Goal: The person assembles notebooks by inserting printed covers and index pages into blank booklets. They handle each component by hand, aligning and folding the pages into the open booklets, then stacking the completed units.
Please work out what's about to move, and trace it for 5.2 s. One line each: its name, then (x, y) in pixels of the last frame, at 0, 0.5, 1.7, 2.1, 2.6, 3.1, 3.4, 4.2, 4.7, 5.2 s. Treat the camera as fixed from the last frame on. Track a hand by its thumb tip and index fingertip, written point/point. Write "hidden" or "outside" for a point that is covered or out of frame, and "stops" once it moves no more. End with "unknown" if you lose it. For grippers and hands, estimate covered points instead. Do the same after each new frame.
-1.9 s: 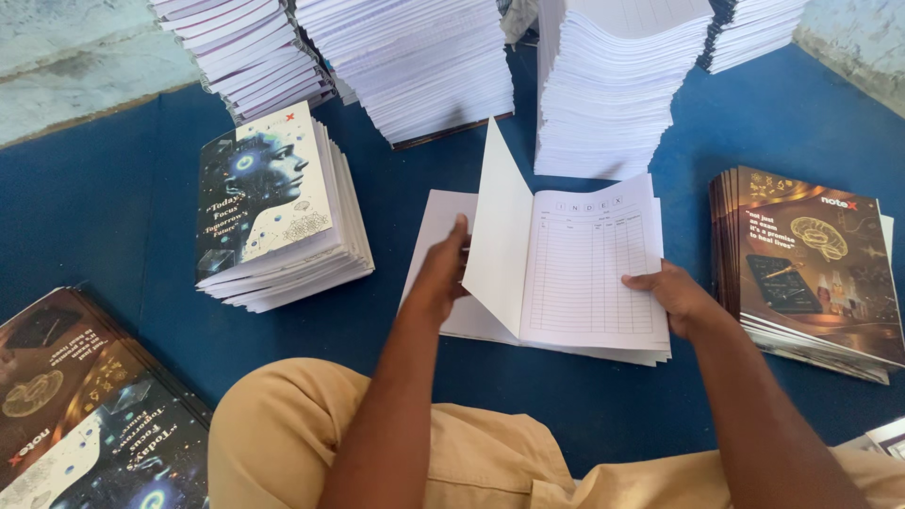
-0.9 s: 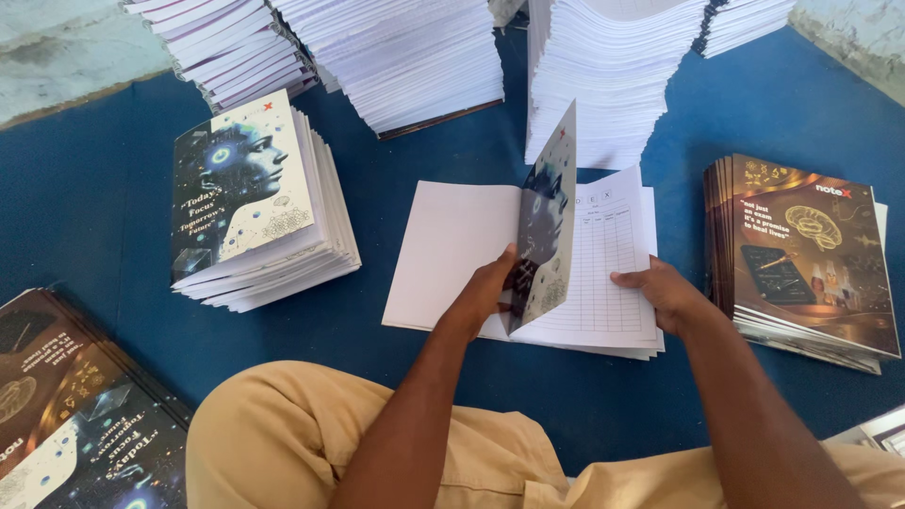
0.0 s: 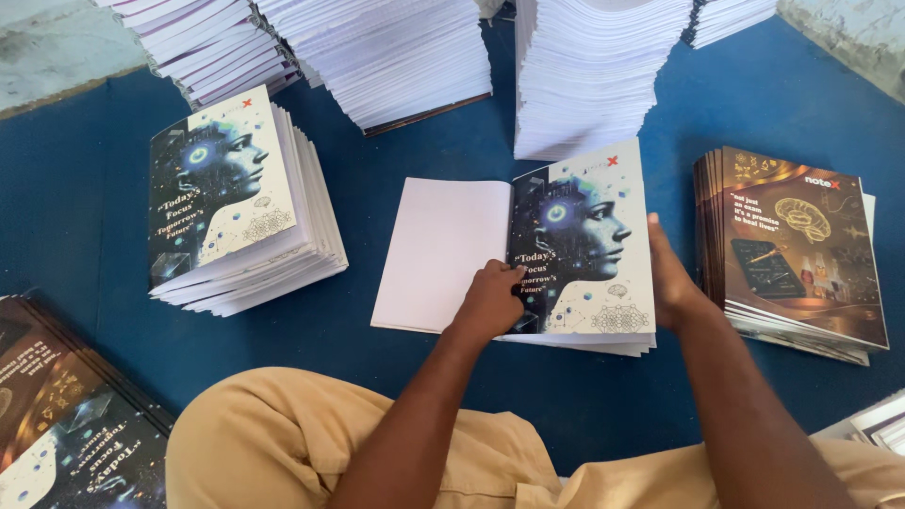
notebook with blue robot-face cover: (578, 247) (582, 254) (574, 219) (594, 201) (601, 204) (581, 199) (565, 219) (576, 238) (568, 235) (537, 216)
left hand: (511, 298)/(523, 269) (523, 293)/(525, 270) (510, 241)/(518, 229) (515, 237)/(520, 224) (525, 240)/(529, 219) (515, 232)/(519, 216) (510, 232)/(513, 223) (529, 262)/(526, 247) (519, 264)/(517, 249) (492, 248)/(491, 227)
right hand: (653, 215)/(613, 228) (614, 262)/(617, 259) (612, 242)/(614, 231) (617, 240)/(614, 229) (615, 232)/(625, 215) (611, 234)/(620, 232) (607, 232)/(608, 225) (615, 241)/(620, 239) (642, 220)/(621, 241) (626, 235)/(609, 258)

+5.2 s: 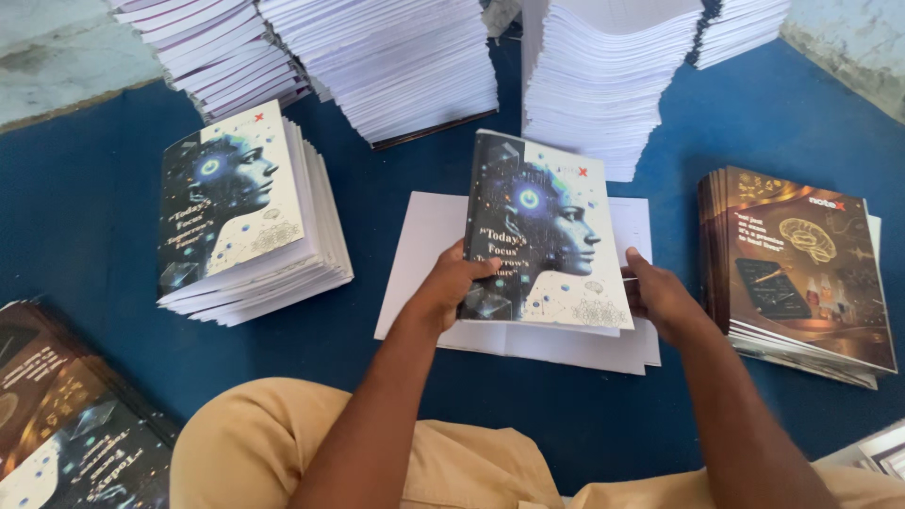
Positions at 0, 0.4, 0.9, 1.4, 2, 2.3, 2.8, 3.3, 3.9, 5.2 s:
notebook with blue robot-face cover: (543, 233) (476, 184) (319, 137) (229, 156) (224, 192) (233, 192) (242, 203) (244, 206) (244, 208) (235, 204)
left hand: (498, 264)/(498, 243) (433, 219)/(433, 201) (274, 185)/(271, 165) (184, 201)/(185, 184) (181, 229)/(177, 218) (193, 225)/(177, 219) (207, 240)/(175, 242) (210, 244)/(176, 248) (208, 248)/(169, 244) (419, 201)/(381, 175)

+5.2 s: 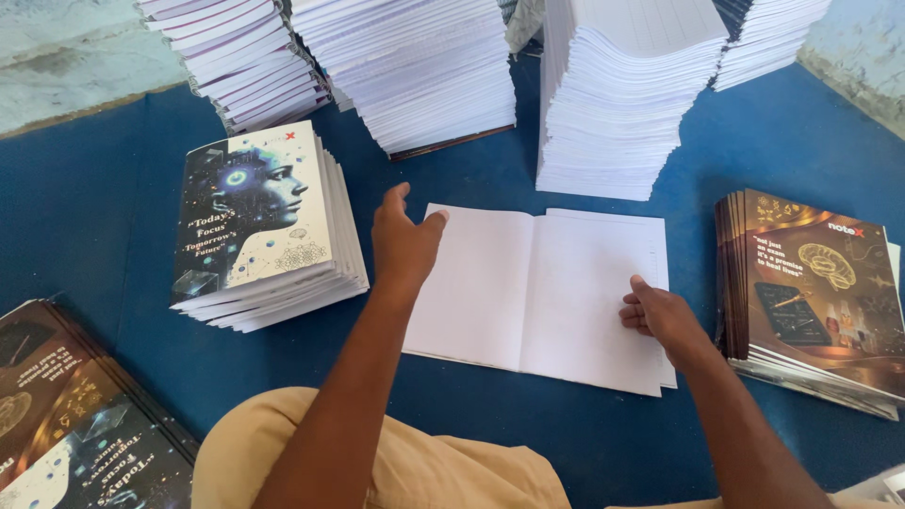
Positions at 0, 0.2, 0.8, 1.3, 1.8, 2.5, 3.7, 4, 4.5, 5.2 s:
brown printed notebook cover: (824, 286) (824, 286) (824, 286) (824, 286) (824, 286) (829, 287) (693, 297) (640, 299) (614, 296) (603, 296)
left hand: (441, 214)/(402, 186) (457, 224)/(421, 194) (517, 299)/(505, 263) (515, 316)/(506, 283) (518, 315)/(507, 285) (519, 316)/(507, 286) (519, 317)/(515, 298) (533, 319)/(527, 304) (537, 326)/(542, 291) (550, 362)/(534, 297)
right hand: (637, 278)/(625, 303) (638, 278)/(628, 302) (638, 280)/(631, 302) (631, 280)/(626, 299) (702, 267)/(740, 243) (706, 306)/(781, 296) (612, 311)/(626, 317) (576, 320)/(587, 319) (543, 325)/(562, 326) (620, 320)/(634, 326)

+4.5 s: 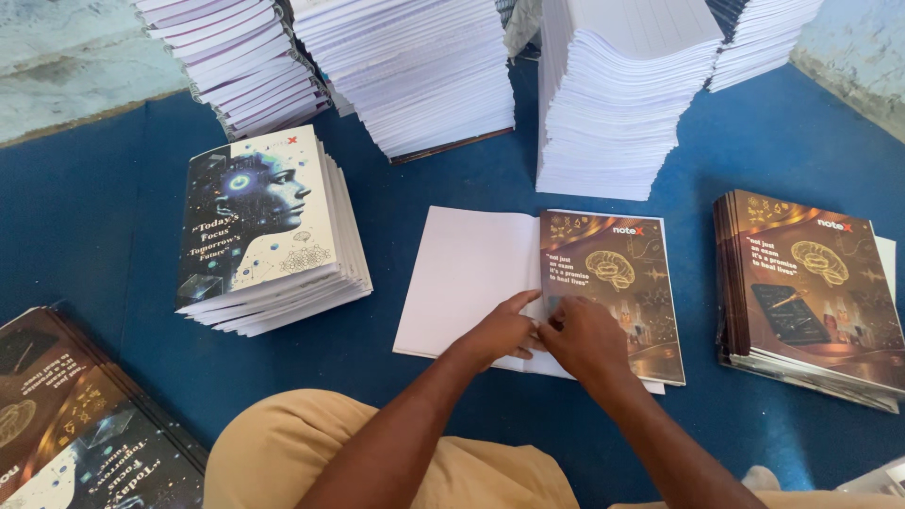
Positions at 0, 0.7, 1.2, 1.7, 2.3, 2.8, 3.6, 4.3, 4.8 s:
brown printed notebook cover: (609, 294) (599, 295) (603, 295) (602, 296) (602, 296) (604, 294) (615, 272) (589, 255) (568, 251)
left hand: (533, 325)/(538, 290) (547, 360)/(530, 297) (546, 370)/(530, 297) (545, 374)/(530, 301) (551, 375)/(521, 301) (557, 367)/(525, 308) (562, 358)/(530, 314) (565, 363)/(528, 315) (548, 358)/(535, 327)
right hand: (539, 324)/(558, 325) (615, 318)/(629, 324) (643, 327)/(659, 333) (645, 326)/(661, 330) (647, 320)/(659, 328) (660, 303)/(668, 318) (684, 278)/(685, 286) (651, 246)/(623, 266) (588, 288)/(575, 285)

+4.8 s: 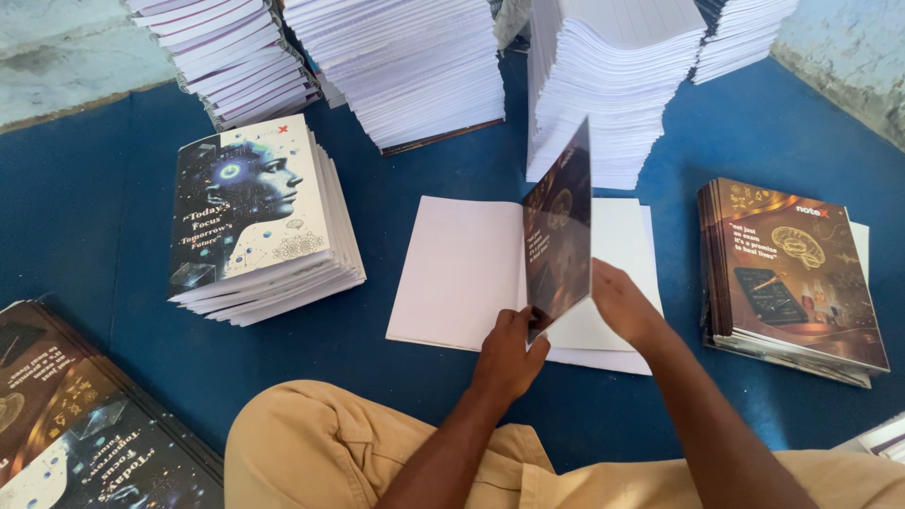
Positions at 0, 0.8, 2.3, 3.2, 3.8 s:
brown printed notebook cover: (560, 233) (552, 281) (533, 279) stops
left hand: (541, 336)/(528, 308) (521, 337)/(525, 323) (499, 333)/(501, 363) (516, 296)/(523, 326) (532, 109)/(535, 125)
right hand: (579, 268)/(567, 267) (541, 321)/(567, 292) (551, 330)/(568, 294) (556, 319)/(566, 300) (555, 314)/(564, 296)

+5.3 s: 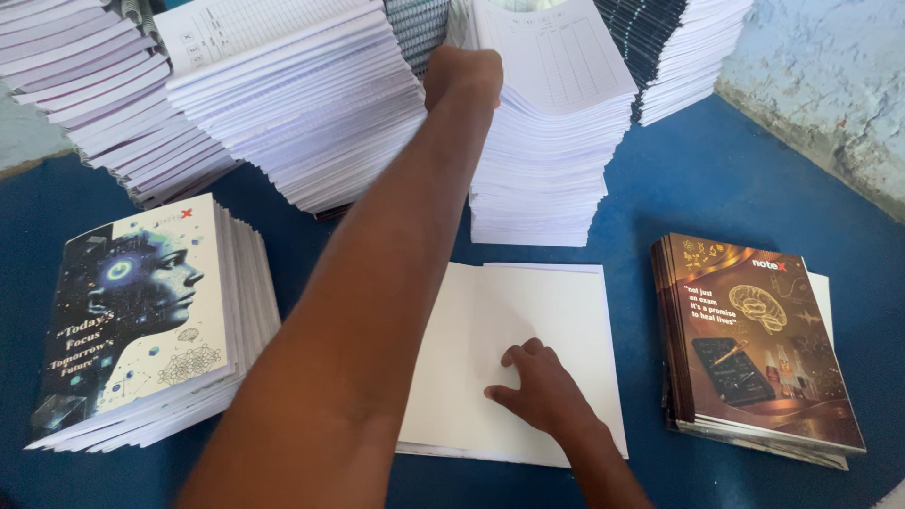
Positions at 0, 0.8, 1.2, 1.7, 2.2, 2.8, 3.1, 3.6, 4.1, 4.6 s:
white index page booklet: (552, 51) (568, 46) (552, 68) (558, 79) (553, 102) (500, 218) (506, 305) (511, 328) (514, 344) (523, 347)
left hand: (484, 65)/(471, 73) (508, 46)/(502, 71) (481, 105)/(484, 115) (517, 119)/(510, 127) (506, 165)/(501, 156) (448, 306)/(457, 286) (456, 380)/(463, 356) (457, 399)/(465, 379) (463, 403)/(474, 384) (473, 406)/(482, 385)
right hand: (487, 398)/(506, 369) (488, 396)/(505, 365) (490, 396)/(506, 366) (492, 395)/(508, 366) (492, 395)/(509, 368) (493, 385)/(508, 367) (532, 361)/(545, 338) (595, 316)/(569, 317) (565, 345)/(560, 338) (571, 380)/(577, 354)

